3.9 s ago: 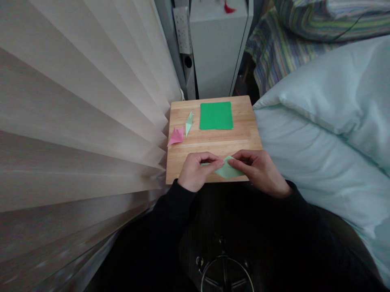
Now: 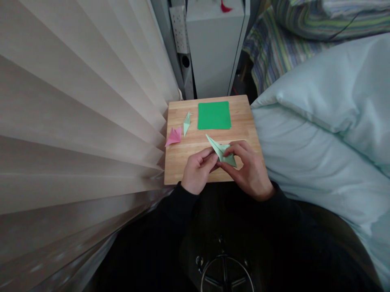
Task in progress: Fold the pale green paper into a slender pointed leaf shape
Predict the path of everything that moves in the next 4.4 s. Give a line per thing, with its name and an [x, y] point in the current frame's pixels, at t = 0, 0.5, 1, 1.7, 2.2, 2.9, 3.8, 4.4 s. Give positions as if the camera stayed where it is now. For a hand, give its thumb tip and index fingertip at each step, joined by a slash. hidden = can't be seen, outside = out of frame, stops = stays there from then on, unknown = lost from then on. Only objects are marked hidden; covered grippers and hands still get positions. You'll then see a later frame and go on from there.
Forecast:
pale green folded paper: [222, 153] [224, 157] [222, 153] [220, 155] [219, 155] [220, 157] [222, 157] [223, 162]
left hand: [223, 155]/[225, 149] [226, 155]/[225, 157] [224, 155]/[219, 150] [220, 150]/[215, 151] [218, 150]/[213, 151] [221, 151]/[216, 152] [223, 153]/[220, 152] [223, 156]/[218, 154]
right hand: [219, 162]/[225, 159] [221, 163]/[222, 162] [222, 159]/[225, 163] [223, 160]/[225, 165] [224, 159]/[224, 162] [222, 160]/[223, 165] [225, 160]/[227, 165] [225, 156]/[230, 162]

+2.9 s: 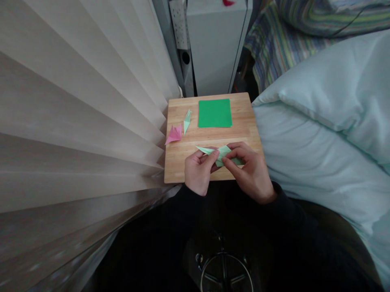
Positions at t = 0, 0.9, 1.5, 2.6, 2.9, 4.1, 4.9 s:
pale green folded paper: [221, 155] [223, 156] [224, 161] [224, 167] [224, 166] [217, 183] [216, 179]
left hand: [222, 150]/[217, 150] [224, 151]/[221, 150] [224, 154]/[219, 153] [226, 159]/[218, 156] [221, 153]/[219, 153] [234, 164]/[233, 168] [228, 161]/[229, 161]
right hand: [223, 158]/[224, 163] [225, 159]/[228, 164] [226, 155]/[231, 161] [219, 166]/[223, 172] [219, 165]/[222, 170] [225, 158]/[229, 162] [223, 157]/[228, 161]

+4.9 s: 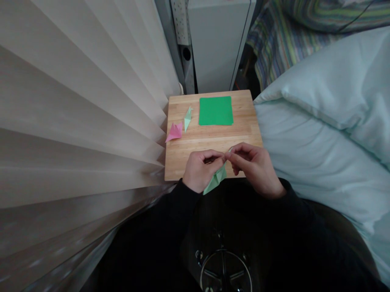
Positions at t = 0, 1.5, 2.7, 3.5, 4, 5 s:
pale green folded paper: [217, 177] [222, 179] [221, 181] [222, 181] [230, 173] [216, 146]
left hand: [229, 159]/[230, 159] [232, 159]/[229, 160] [232, 162]/[231, 161] [235, 163]/[232, 163] [230, 145]/[224, 147] [216, 125]/[211, 131]
right hand: [224, 154]/[230, 159] [225, 157]/[230, 159] [222, 156]/[231, 160] [236, 144]/[236, 151] [223, 155]/[227, 159] [214, 141]/[216, 144]

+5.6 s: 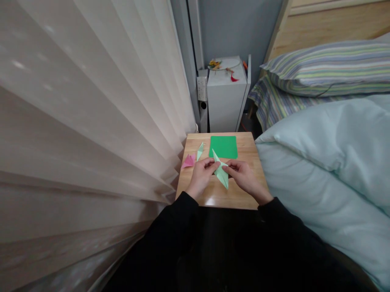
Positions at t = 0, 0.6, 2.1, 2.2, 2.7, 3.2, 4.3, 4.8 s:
pale green folded paper: [221, 172] [222, 172] [221, 168] [221, 169] [222, 170] [222, 171] [219, 187] [224, 190]
left hand: [222, 163]/[220, 167] [224, 168]/[222, 170] [222, 166]/[220, 166] [222, 166]/[220, 167] [223, 167]/[220, 171] [223, 170]/[219, 173] [230, 173]/[229, 179] [234, 175]/[234, 184]
right hand: [221, 168]/[223, 171] [222, 166]/[225, 172] [222, 167]/[220, 172] [222, 168]/[221, 172] [222, 166]/[223, 174] [217, 179]/[220, 182] [225, 168]/[228, 171] [226, 174]/[231, 174]

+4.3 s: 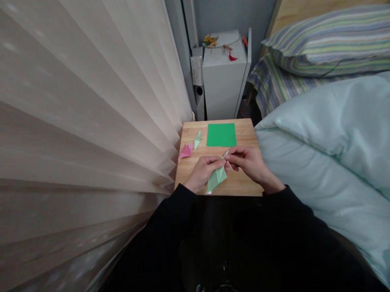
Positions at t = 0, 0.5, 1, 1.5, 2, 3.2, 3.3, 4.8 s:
pale green folded paper: [218, 176] [222, 179] [220, 176] [215, 179] [218, 176] [227, 171] [227, 172] [220, 174]
left hand: [229, 161]/[227, 168] [233, 163]/[233, 172] [231, 159]/[231, 162] [230, 163]/[229, 169] [230, 160]/[230, 163] [225, 155]/[224, 156] [225, 154]/[223, 157] [226, 160]/[227, 161]

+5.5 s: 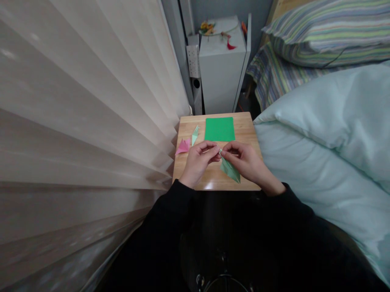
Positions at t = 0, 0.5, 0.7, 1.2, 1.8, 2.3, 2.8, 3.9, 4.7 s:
pale green folded paper: [229, 169] [229, 170] [229, 170] [231, 171] [231, 169] [226, 137] [233, 140] [227, 144] [232, 152]
left hand: [221, 148]/[218, 148] [217, 146]/[216, 151] [218, 144]/[217, 151] [221, 149]/[219, 151] [222, 167]/[220, 168] [216, 149]/[215, 152] [227, 157]/[226, 158] [228, 158]/[220, 160] [234, 162]/[222, 168]
right hand: [219, 152]/[222, 157] [218, 154]/[222, 158] [219, 153]/[222, 158] [218, 158]/[220, 159] [224, 168]/[223, 159] [224, 147]/[230, 142] [224, 151]/[227, 147] [232, 138]/[232, 152] [224, 154]/[226, 155]

